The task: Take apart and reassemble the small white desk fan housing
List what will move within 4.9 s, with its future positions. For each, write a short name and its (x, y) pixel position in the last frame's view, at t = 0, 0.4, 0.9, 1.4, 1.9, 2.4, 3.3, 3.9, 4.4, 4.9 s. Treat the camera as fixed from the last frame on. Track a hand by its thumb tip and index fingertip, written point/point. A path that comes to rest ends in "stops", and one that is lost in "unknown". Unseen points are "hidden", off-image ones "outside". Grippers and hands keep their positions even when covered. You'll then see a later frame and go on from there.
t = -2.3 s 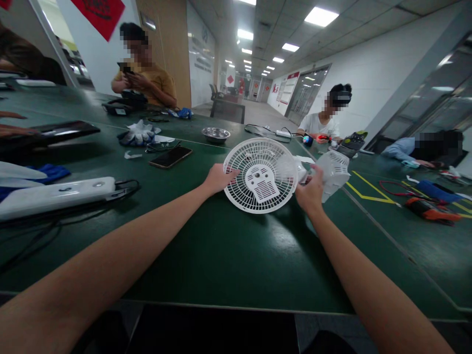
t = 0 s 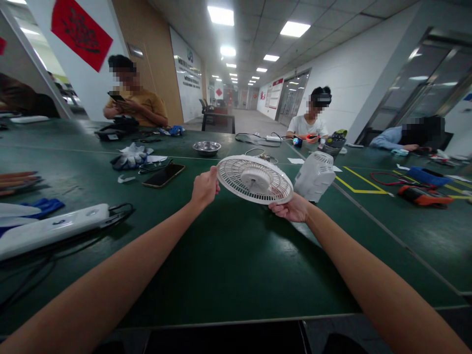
round white fan grille with motor: (254, 179) (251, 197) (241, 206) (243, 206) (243, 207) (244, 207) (243, 207) (244, 208) (245, 211) (246, 215)
left hand: (215, 165)/(220, 186) (228, 180)/(229, 186) (224, 178)/(219, 190) (224, 184)/(220, 194) (223, 183)/(219, 194) (223, 183)/(224, 190) (223, 183)/(223, 190) (228, 185)/(228, 186) (235, 180)/(234, 183) (234, 183)/(233, 187)
right hand: (273, 195)/(273, 197) (271, 191)/(269, 190) (266, 198)/(264, 190) (278, 188)/(281, 175) (275, 192)/(281, 173) (285, 178)/(289, 174) (278, 181)/(278, 178) (283, 181)/(279, 177) (282, 178)/(275, 174) (280, 181)/(280, 170)

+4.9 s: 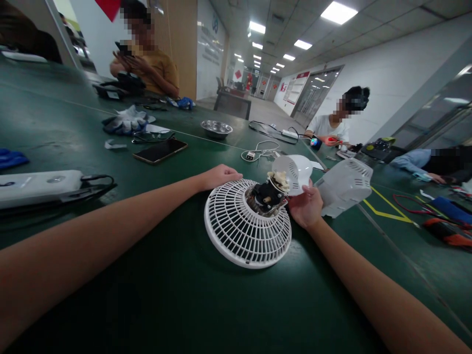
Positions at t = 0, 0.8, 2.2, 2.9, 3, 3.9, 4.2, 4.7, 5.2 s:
white vented dome motor cover: (296, 174) (309, 173) (278, 185) (278, 191) (280, 192) (280, 196) (278, 195) (278, 193) (280, 192)
left hand: (243, 177)/(241, 182) (240, 186)/(246, 183) (248, 173)/(252, 176) (257, 223)/(266, 187) (256, 224)/(266, 188) (254, 229)/(270, 189) stops
right hand: (302, 187)/(303, 173) (312, 199)/(332, 172) (287, 218)/(300, 179) (275, 228)/(301, 179) (275, 228)/(297, 180) (275, 235)/(300, 181) (274, 233)/(299, 183) (276, 231)/(293, 182) (284, 227)/(298, 182)

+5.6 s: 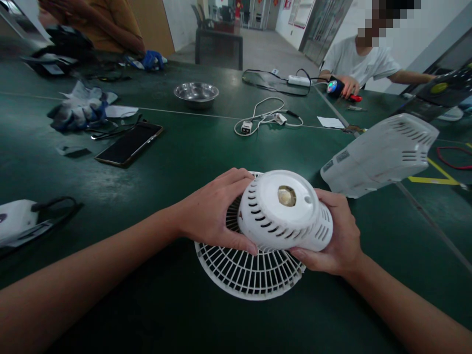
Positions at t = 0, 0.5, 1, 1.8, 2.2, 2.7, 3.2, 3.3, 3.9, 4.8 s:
round white fan grille with motor: (251, 237) (253, 237) (251, 234) (248, 214) (249, 213) (249, 214) (251, 204) (252, 202) (254, 196) (256, 197)
white vented dome motor cover: (284, 210) (285, 198) (282, 200) (280, 201) (278, 202) (277, 202) (275, 185) (273, 184) (283, 175) (283, 175)
black smartphone: (130, 144) (130, 144) (130, 144) (130, 144) (130, 144) (130, 144) (130, 144) (130, 144) (130, 144) (156, 141)
left hand: (256, 254)/(274, 186) (261, 239)/(269, 190) (258, 242)/(272, 179) (271, 251)/(267, 156) (270, 249)/(264, 157) (262, 265)/(259, 159) (254, 212)/(255, 153) (251, 204)/(252, 153) (210, 156)/(202, 132) (171, 145)/(147, 122)
right hand: (288, 245)/(306, 189) (287, 230)/(303, 180) (282, 238)/(305, 183) (298, 240)/(311, 200) (295, 240)/(295, 210) (286, 244)/(293, 210) (293, 220)/(298, 188) (286, 227)/(295, 185) (287, 211)/(310, 166) (287, 212)/(308, 169)

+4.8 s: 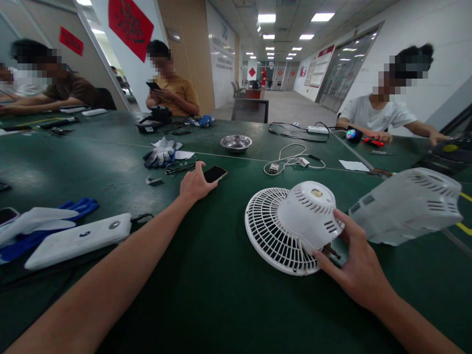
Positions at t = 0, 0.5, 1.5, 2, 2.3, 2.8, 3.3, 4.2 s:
round white fan grille with motor: (286, 230) (285, 230) (286, 230) (286, 230) (285, 230) (285, 231) (282, 226) (276, 220)
white vented dome motor cover: (310, 213) (310, 213) (309, 214) (309, 213) (309, 213) (308, 207) (302, 203) hidden
black smartphone: (209, 178) (210, 178) (208, 179) (209, 177) (197, 174) (190, 181) stops
left hand: (217, 181)/(205, 165) (217, 181)/(205, 166) (212, 191)/(205, 169) (215, 181)/(205, 165) (210, 177)/(200, 162) (252, 194)/(253, 187) (252, 201)/(254, 195) (253, 199)/(252, 197)
right hand: (316, 248)/(332, 210) (316, 247)/(332, 210) (317, 248)/(331, 212) (317, 248)/(333, 211) (317, 245)/(334, 209) (310, 235)/(336, 201) (305, 232)/(328, 199) (319, 225)/(296, 220)

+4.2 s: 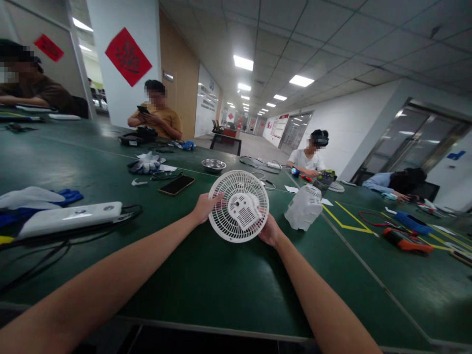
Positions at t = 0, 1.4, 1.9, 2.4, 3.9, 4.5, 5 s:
white vented dome motor cover: hidden (274, 204) (274, 204) hidden hidden (317, 191) (294, 185)
long white fan base housing: (304, 207) (303, 201) (307, 188) (286, 188) (305, 201) (303, 205) (303, 205)
right hand: (259, 204)/(249, 206) (293, 210)/(314, 209) (293, 197)/(318, 198) (275, 199)/(293, 198) (306, 202)/(329, 199) (306, 200)/(331, 198) (286, 200)/(306, 191)

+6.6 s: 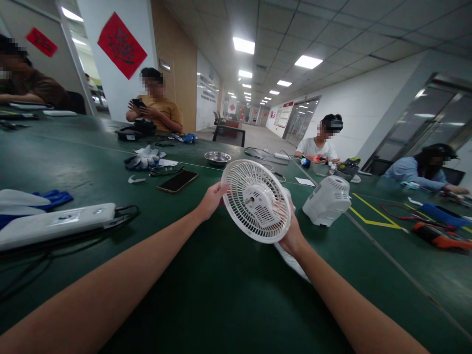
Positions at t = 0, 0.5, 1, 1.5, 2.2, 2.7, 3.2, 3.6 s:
round white fan grille with motor: (256, 202) (243, 219) (240, 225) stops
left hand: (228, 182)/(231, 189) (222, 181)/(235, 196) (230, 197)/(235, 200) (231, 196)/(233, 199) (231, 196)/(232, 195) stops
right hand: (275, 203)/(279, 192) (261, 219)/(276, 192) (276, 209)/(285, 188) (278, 212)/(290, 194) (293, 197)/(285, 199) (287, 200)/(280, 199) stops

